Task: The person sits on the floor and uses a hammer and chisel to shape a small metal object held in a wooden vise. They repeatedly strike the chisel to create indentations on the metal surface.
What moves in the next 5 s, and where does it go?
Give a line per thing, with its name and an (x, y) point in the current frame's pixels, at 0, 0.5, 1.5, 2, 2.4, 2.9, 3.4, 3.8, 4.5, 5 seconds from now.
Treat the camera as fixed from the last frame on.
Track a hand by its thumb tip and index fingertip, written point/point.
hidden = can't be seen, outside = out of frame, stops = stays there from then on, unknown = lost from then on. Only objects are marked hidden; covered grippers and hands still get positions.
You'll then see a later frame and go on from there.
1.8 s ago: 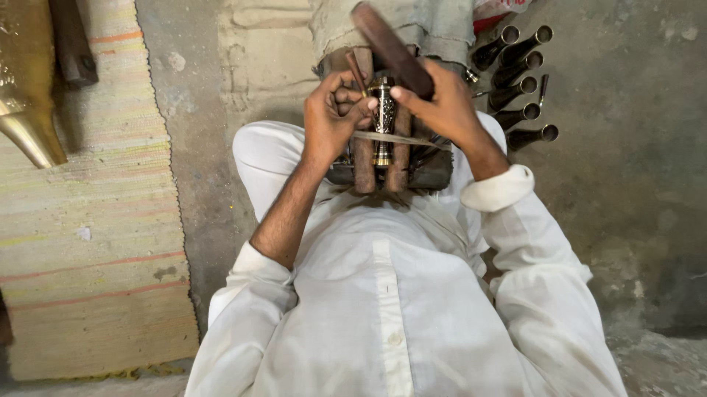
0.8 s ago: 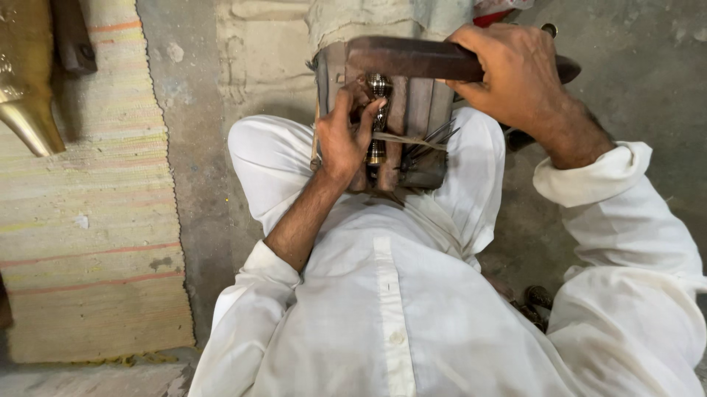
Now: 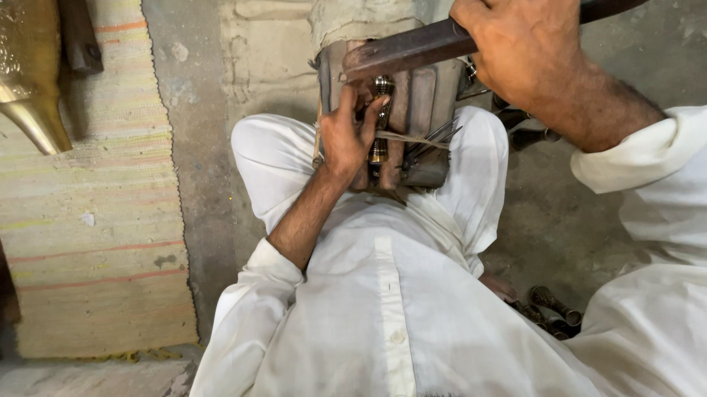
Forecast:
dark wooden mallet stick: (492, 28) (506, 25) (496, 22) (490, 24) (507, 8) (496, 19) (472, 33) (461, 47) (471, 24) (491, 31)
small chisel: (366, 88) (374, 84) (376, 83) (374, 87) (385, 81) (385, 81) (387, 85) (383, 84) (385, 86) (390, 86)
left hand: (381, 99)/(363, 86) (382, 101)/(365, 89) (384, 100)/(368, 86) (387, 99)/(372, 81) (390, 100)/(376, 76) (389, 102)/(377, 77) (390, 106)/(379, 78) (389, 104)/(378, 79) (390, 103)/(377, 75) (391, 105)/(382, 81)
right hand: (480, 38)/(477, 26) (494, 42)/(489, 30) (490, 38)/(488, 24) (485, 34)/(492, 22) (497, 30)/(502, 14) (488, 33)/(495, 15) (464, 53)/(479, 40) (446, 58)/(459, 45) (477, 39)/(474, 29) (479, 40)/(479, 26)

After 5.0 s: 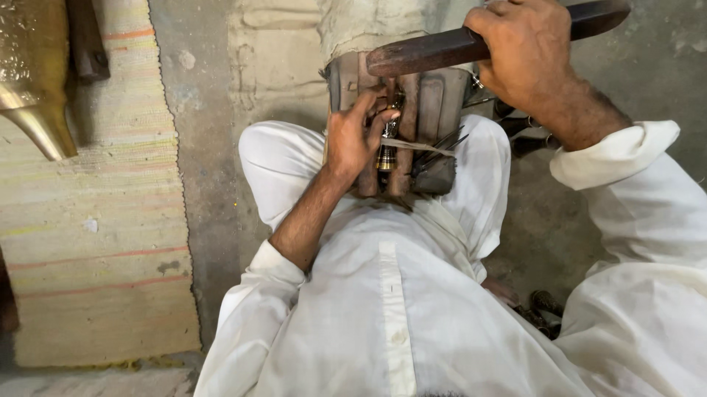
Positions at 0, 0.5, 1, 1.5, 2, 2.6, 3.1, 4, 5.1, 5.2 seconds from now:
dark wooden mallet stick: (492, 40) (492, 40) (483, 39) (493, 46) (508, 46) (512, 49) (470, 66) (503, 76) (523, 75) (520, 72)
small chisel: (391, 93) (391, 92) (386, 98) (388, 99) (390, 99) (396, 101) (371, 85) (416, 87) stops
left hand: (392, 111)/(383, 88) (392, 112)/(384, 85) (386, 118)/(381, 92) (388, 116)/(383, 91) (389, 116)/(386, 89) (393, 116)/(393, 88) (385, 94)/(376, 72) (409, 107)/(408, 81) (413, 109)/(414, 80) (413, 109)/(415, 79)
right hand: (479, 48)/(479, 35) (486, 47)/(486, 31) (477, 50)/(488, 30) (488, 52)/(488, 40) (494, 50)/(496, 32) (511, 56)/(507, 37) (469, 87)/(475, 62) (504, 86)/(507, 67) (513, 84)/(524, 67) (514, 81)/(529, 66)

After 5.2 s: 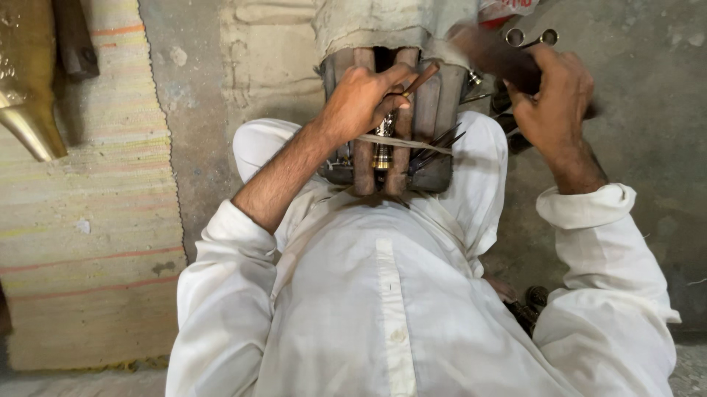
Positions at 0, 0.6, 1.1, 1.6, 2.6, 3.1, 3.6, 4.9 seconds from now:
dark wooden mallet stick: (516, 67) (501, 75) (481, 62) (514, 26) (445, 42) (406, 61) (482, 49) (512, 78)
small chisel: (418, 82) (384, 65) (389, 80) (394, 76) (355, 72) (360, 80) (397, 81) (411, 88)
left hand: (410, 105)/(411, 75) (389, 89)/(384, 59) (392, 93)/(392, 64) (398, 96)/(393, 66) (377, 78)/(363, 58) (378, 88)/(365, 66) (404, 97)/(395, 66) (403, 110)/(402, 85)
right hand: (511, 76)/(525, 61) (485, 100)/(497, 78) (472, 72)/(484, 52) (513, 42)/(507, 15) (424, 70)/(435, 48) (368, 91)/(369, 74) (450, 63)/(464, 30) (506, 84)/(514, 65)

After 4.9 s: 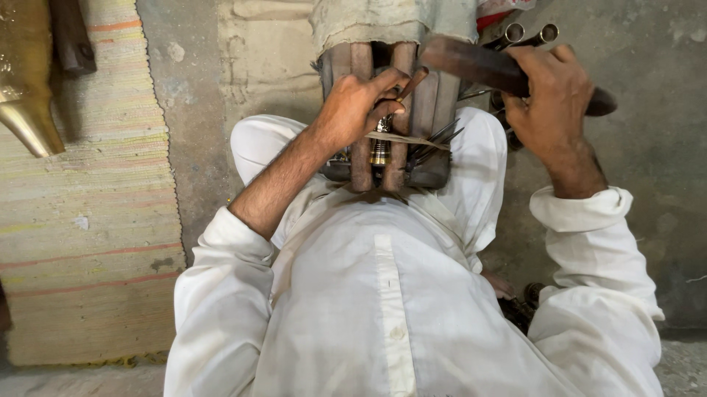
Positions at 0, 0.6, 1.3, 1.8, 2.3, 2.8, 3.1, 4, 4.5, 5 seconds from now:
dark wooden mallet stick: (513, 75) (519, 74) (524, 69) (519, 80) (455, 88) (458, 88) (477, 79) (510, 70) (522, 55) (512, 63)
small chisel: (411, 85) (415, 82) (418, 84) (421, 86) (383, 65) (406, 78) stops
left hand: (403, 107)/(402, 81) (406, 105)/(406, 77) (409, 106)/(413, 77) (410, 106)/(415, 79) (391, 85)/(385, 55) (405, 99)/(402, 73) (403, 99)/(403, 70) (402, 96)/(400, 69) (405, 96)/(403, 67) (400, 100)/(398, 72)
right hand: (507, 81)/(514, 61) (510, 79)/(523, 54) (515, 85)/(526, 65) (517, 96)/(521, 73) (426, 106)/(433, 86) (432, 106)/(437, 79) (452, 95)/(466, 73) (504, 74)/(512, 53) (505, 72)/(522, 52) (508, 74)/(511, 55)

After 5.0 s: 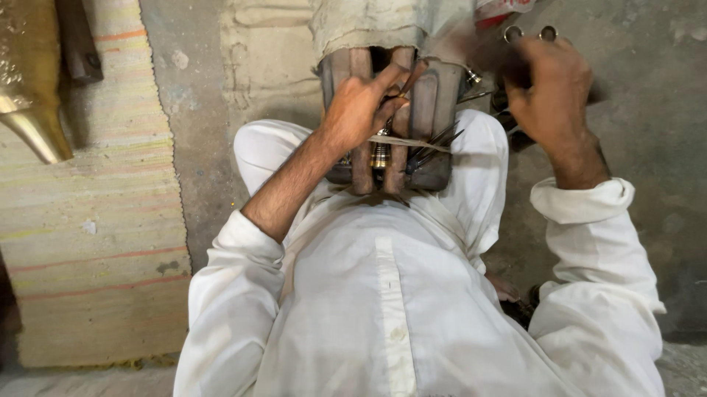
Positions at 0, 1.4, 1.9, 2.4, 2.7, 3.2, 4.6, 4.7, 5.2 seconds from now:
dark wooden mallet stick: (516, 64) (471, 59) (514, 43) (522, 44) (514, 26) (521, 33) (400, 75) (405, 69) (474, 109)
small chisel: (411, 79) (396, 82) (397, 79) (401, 79) (402, 79) (407, 79) (353, 69) (356, 70) (434, 94)
small engraved black and brass vase: (381, 130) (381, 130) (381, 130) (381, 130) (381, 130) (381, 130) (390, 121) (392, 119) (391, 127)
left hand: (403, 103)/(401, 76) (400, 104)/(394, 68) (398, 103)/(392, 71) (401, 103)/(395, 71) (402, 103)/(397, 71) (405, 103)/(401, 71) (369, 87)/(361, 62) (371, 87)/(366, 62) (420, 115)/(437, 90)
right hand: (512, 75)/(514, 57) (453, 74)/(471, 54) (510, 59)/(502, 29) (506, 53)/(512, 29) (510, 52)/(515, 29) (511, 55)/(519, 27) (369, 96)/(398, 85) (369, 96)/(396, 90) (452, 126)/(449, 100)

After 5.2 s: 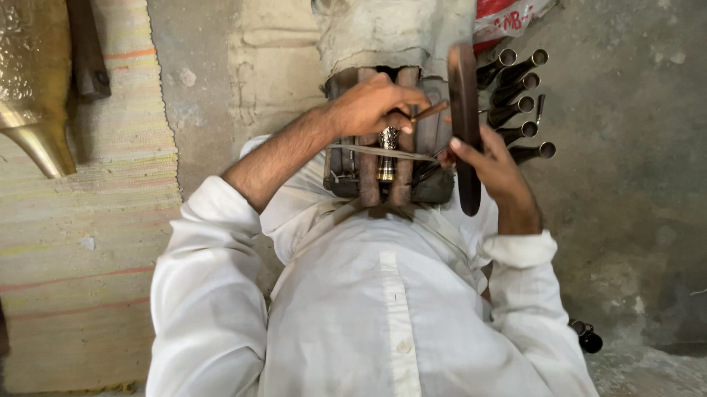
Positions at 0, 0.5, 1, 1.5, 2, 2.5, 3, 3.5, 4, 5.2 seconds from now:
dark wooden mallet stick: (465, 127) (475, 164) (499, 157) (502, 159) (496, 167) (502, 166) (497, 165) (459, 123) (398, 94) (501, 142)
small chisel: (426, 112) (426, 124) (428, 124) (428, 125) (428, 128) (429, 130) (430, 127) (401, 92) (370, 107) (427, 117)
left hand: (414, 132)/(429, 109) (409, 139)/(425, 117) (409, 140)/(425, 116) (410, 139)/(425, 119) (410, 141)/(424, 121) (410, 141)/(426, 123) (411, 140)/(428, 116) (396, 118)/(399, 94) (369, 127)/(372, 104) (412, 136)/(427, 111)
right hand: (445, 143)/(441, 118) (457, 174)/(473, 153) (479, 163)/(499, 138) (484, 166)/(507, 144) (486, 173)/(507, 150) (490, 175)/(509, 150) (486, 172)/(507, 148) (430, 133)/(440, 118) (371, 116)/(398, 89) (480, 149)/(503, 125)

